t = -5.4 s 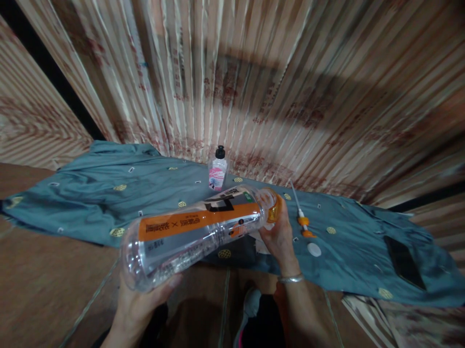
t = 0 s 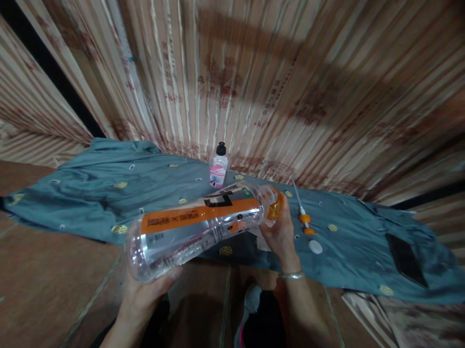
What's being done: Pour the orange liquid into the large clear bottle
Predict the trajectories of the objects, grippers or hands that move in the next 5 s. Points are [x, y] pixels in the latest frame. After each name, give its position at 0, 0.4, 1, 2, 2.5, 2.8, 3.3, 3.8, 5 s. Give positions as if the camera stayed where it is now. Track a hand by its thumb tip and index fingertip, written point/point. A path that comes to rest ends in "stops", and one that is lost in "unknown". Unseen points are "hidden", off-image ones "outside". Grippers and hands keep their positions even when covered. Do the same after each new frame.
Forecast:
left hand: [181, 255]/[147, 219] [180, 255]/[156, 222] [183, 256]/[155, 218] unknown

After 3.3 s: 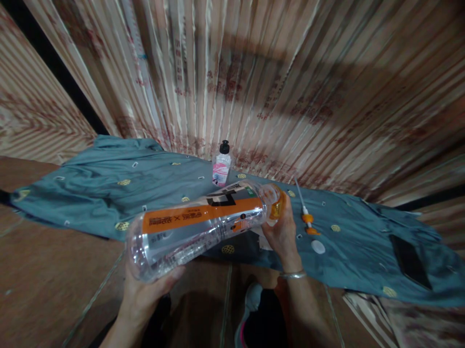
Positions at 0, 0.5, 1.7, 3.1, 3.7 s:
left hand: [184, 248]/[152, 214] [183, 250]/[150, 213] [184, 249]/[157, 215] [183, 248]/[156, 216] [179, 245]/[160, 220]

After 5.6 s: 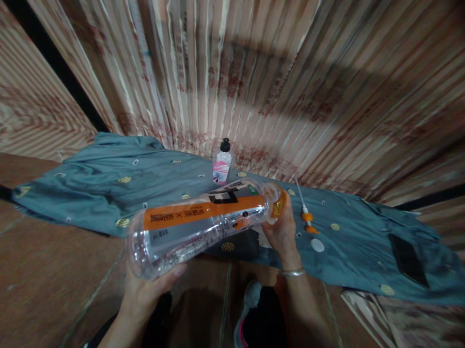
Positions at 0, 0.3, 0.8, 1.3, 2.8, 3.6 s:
large clear bottle with orange and silver label: [201, 223] [201, 223] [200, 223] hidden [207, 220] [210, 214]

